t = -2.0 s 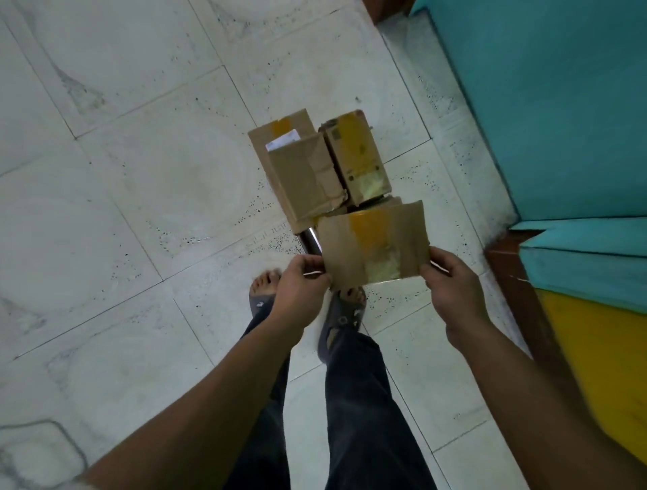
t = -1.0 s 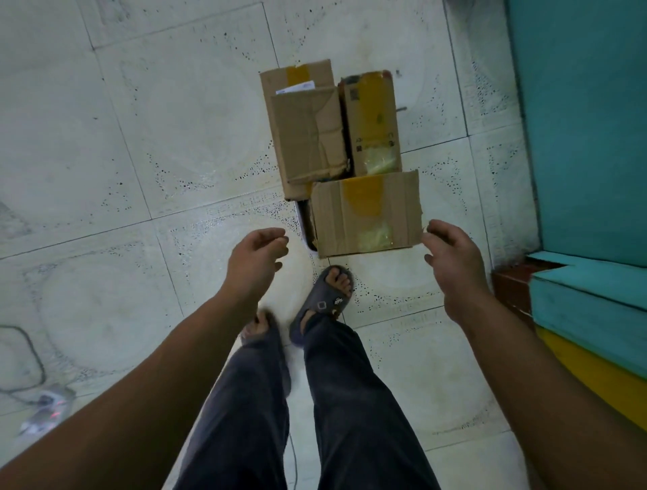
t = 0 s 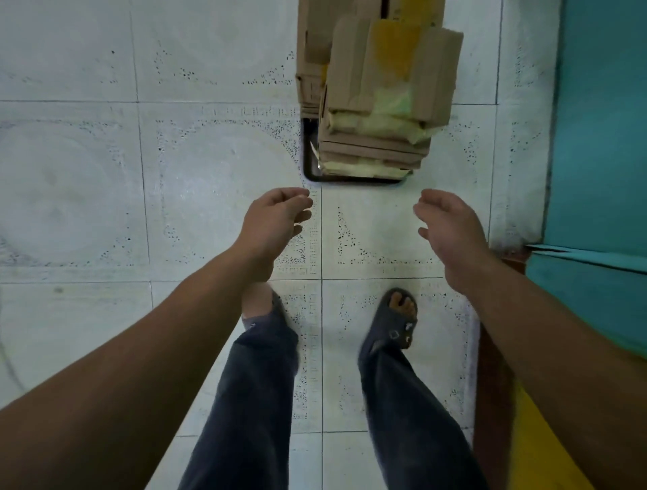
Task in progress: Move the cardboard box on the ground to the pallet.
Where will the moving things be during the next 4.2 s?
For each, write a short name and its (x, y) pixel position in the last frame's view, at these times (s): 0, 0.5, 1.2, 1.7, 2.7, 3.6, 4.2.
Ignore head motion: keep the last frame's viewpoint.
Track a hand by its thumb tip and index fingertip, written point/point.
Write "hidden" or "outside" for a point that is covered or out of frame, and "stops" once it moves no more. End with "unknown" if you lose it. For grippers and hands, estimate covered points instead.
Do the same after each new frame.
left hand: (305, 199)/(310, 194) (340, 219)/(343, 213) (329, 199)/(333, 194) (331, 188)/(320, 165) (333, 178)/(331, 167) stops
right hand: (417, 204)/(420, 189) (401, 227)/(402, 221) (388, 201)/(392, 189) (398, 190)/(415, 173) (394, 184)/(396, 178) (392, 180)/(398, 174) (390, 180)/(396, 173)

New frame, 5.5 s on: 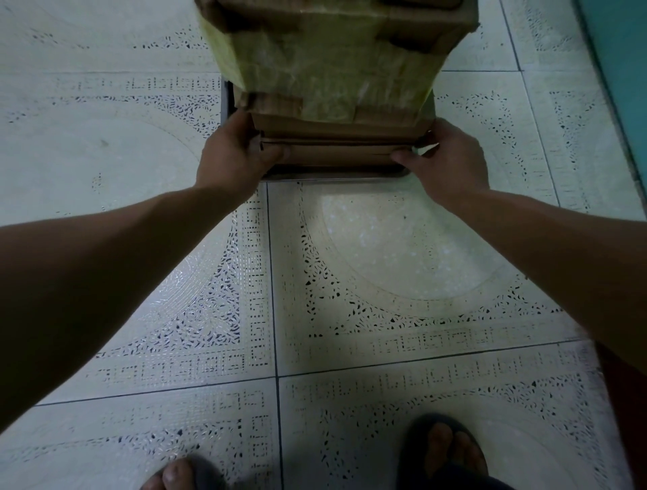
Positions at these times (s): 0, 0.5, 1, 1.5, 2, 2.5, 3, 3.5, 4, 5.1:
left hand: (284, 149)/(275, 119) (277, 142)/(277, 124) (276, 143)/(273, 126) (286, 143)/(269, 120) (281, 131)/(264, 96) (293, 126)/(272, 103) (296, 125)/(270, 88) (284, 89)/(227, 28) (267, 23)/outside (246, 11)/outside
right hand: (394, 148)/(412, 128) (396, 142)/(409, 132) (397, 142)/(410, 135) (388, 153)/(407, 126) (396, 131)/(418, 81) (408, 121)/(415, 85) (410, 115)/(412, 88) (416, 87)/(468, 33) (424, 26)/outside outside

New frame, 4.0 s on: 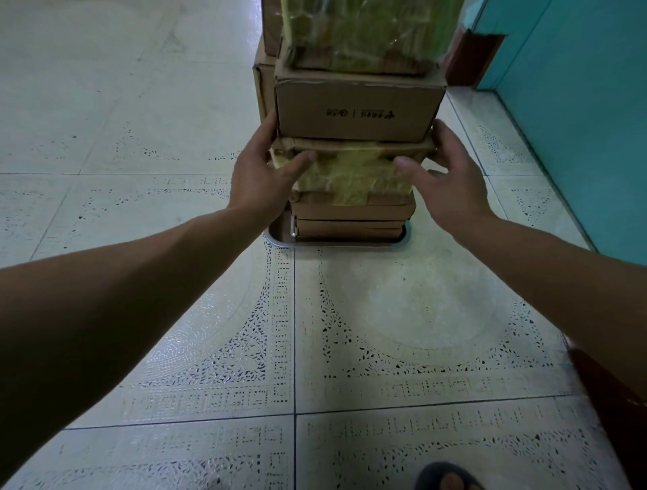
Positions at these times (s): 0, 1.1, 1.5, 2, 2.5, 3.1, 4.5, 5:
small cardboard box with yellow tape across its middle: (366, 32) (366, 32) (366, 32) (374, 16) (375, 25) (375, 10) stops
left hand: (314, 156)/(287, 107) (304, 151)/(287, 119) (310, 128)/(275, 90) (313, 95)/(292, 52) (314, 95)/(296, 69) (294, 132)/(270, 90) unknown
right hand: (399, 157)/(429, 119) (416, 146)/(421, 131) (413, 133)/(442, 109) (409, 94)/(437, 61) (409, 93)/(435, 75) (424, 130)/(449, 91) unknown

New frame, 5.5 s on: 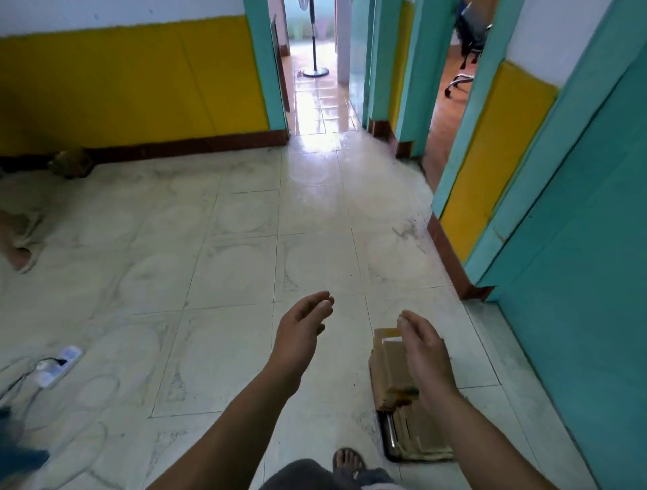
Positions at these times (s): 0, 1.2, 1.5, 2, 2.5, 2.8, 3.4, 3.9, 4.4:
left hand: (326, 301)/(332, 291) (329, 183)/(339, 188) (349, 189)/(358, 193) (356, 221)/(362, 226) (353, 290)/(357, 296) (348, 321)/(351, 325) (356, 353)/(355, 355) (368, 358)/(375, 352) (367, 364)/(374, 358)
right hand: (404, 318)/(403, 308) (357, 220)/(366, 223) (368, 222)/(374, 228) (360, 253)/(356, 256) (356, 328)/(363, 340) (353, 355)/(359, 365) (358, 394)/(367, 403) (370, 395)/(374, 400) (372, 395)/(378, 402)

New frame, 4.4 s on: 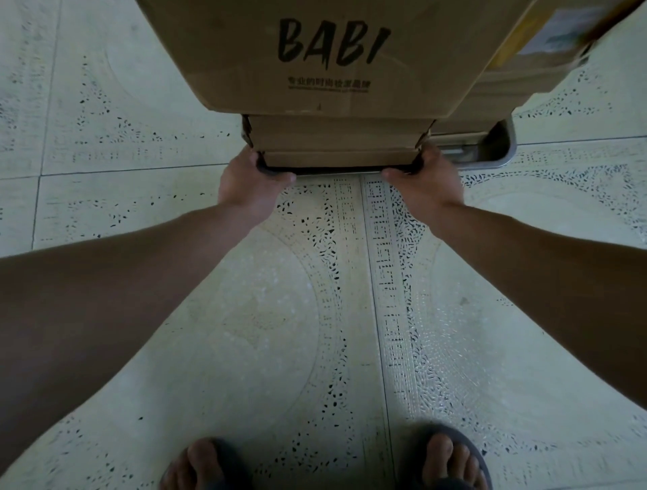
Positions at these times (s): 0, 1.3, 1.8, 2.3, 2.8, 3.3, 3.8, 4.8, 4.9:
left hand: (296, 168)/(277, 150) (297, 156)/(275, 164) (299, 154)/(274, 168) (296, 145)/(278, 127) (292, 144)/(278, 132) (292, 131)/(268, 115) (291, 118)/(277, 118) (262, 105)/(232, 106) (260, 106)/(234, 119)
right hand: (386, 165)/(400, 154) (388, 152)/(403, 157) (392, 151)/(402, 161) (400, 138)/(413, 150) (400, 139)/(417, 146) (401, 127)/(421, 117) (414, 105)/(421, 112) (446, 77)/(464, 66) (458, 64)/(477, 52)

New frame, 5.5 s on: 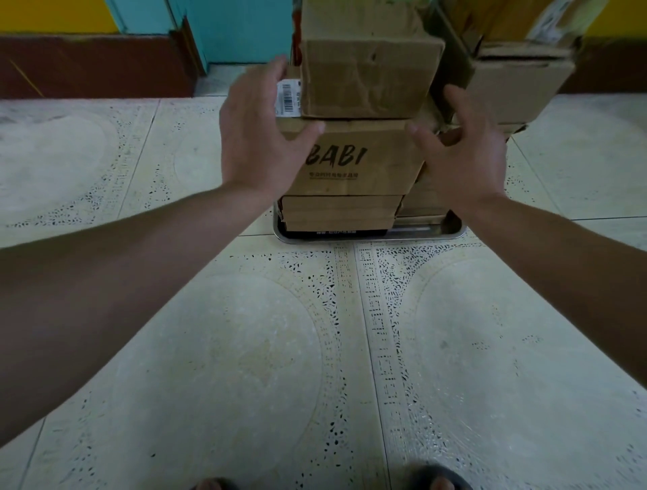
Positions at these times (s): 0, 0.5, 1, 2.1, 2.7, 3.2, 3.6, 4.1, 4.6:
left hand: (325, 116)/(290, 72) (326, 125)/(304, 108) (323, 126)/(300, 115) (304, 165)/(298, 147) (322, 199)/(328, 192) (223, 128)/(246, 123) unknown
right hand: (413, 119)/(444, 86) (407, 124)/(419, 108) (408, 127)/(421, 118) (419, 145)/(434, 137) (366, 198)/(363, 197) (395, 121)/(380, 119) unknown

